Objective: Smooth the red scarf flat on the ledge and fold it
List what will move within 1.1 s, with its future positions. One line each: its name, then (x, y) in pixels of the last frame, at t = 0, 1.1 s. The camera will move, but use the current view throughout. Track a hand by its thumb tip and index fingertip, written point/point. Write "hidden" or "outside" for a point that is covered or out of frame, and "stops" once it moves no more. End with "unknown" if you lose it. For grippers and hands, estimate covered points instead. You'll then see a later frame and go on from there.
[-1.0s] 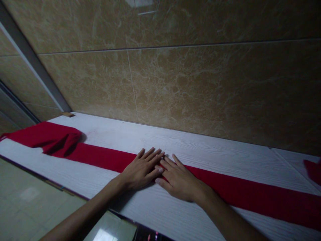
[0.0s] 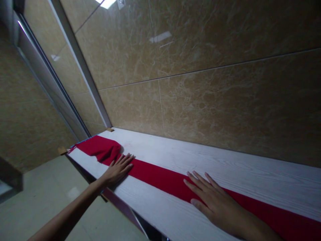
long red fringed scarf: (173, 183) (195, 192)
left hand: (132, 165)/(134, 156) (141, 171)/(144, 161)
right hand: (189, 202)/(183, 182) (233, 227)/(215, 198)

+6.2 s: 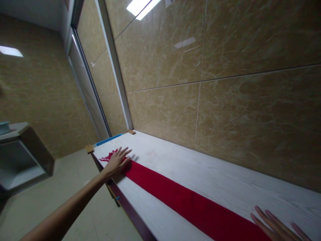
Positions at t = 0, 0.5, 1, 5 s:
long red fringed scarf: (221, 221) (224, 224) (194, 209) (181, 203)
left hand: (128, 159)/(130, 153) (130, 158)/(132, 151) (119, 154)/(126, 153) (136, 163)/(136, 155)

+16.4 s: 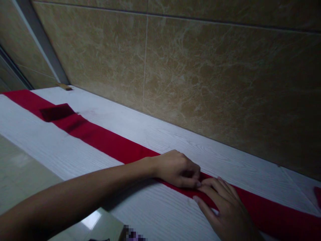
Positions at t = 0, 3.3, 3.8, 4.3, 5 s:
left hand: (197, 186)/(193, 183) (201, 169)/(185, 171) (201, 169)/(186, 172) (201, 175)/(192, 176) (193, 182)/(194, 181)

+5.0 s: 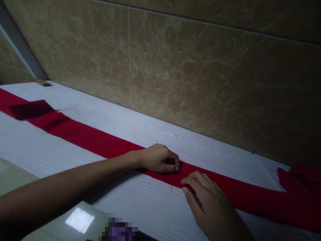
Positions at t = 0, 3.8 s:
long red fringed scarf: (130, 148) (150, 163)
right hand: (187, 187)/(180, 185) (260, 209)/(263, 195)

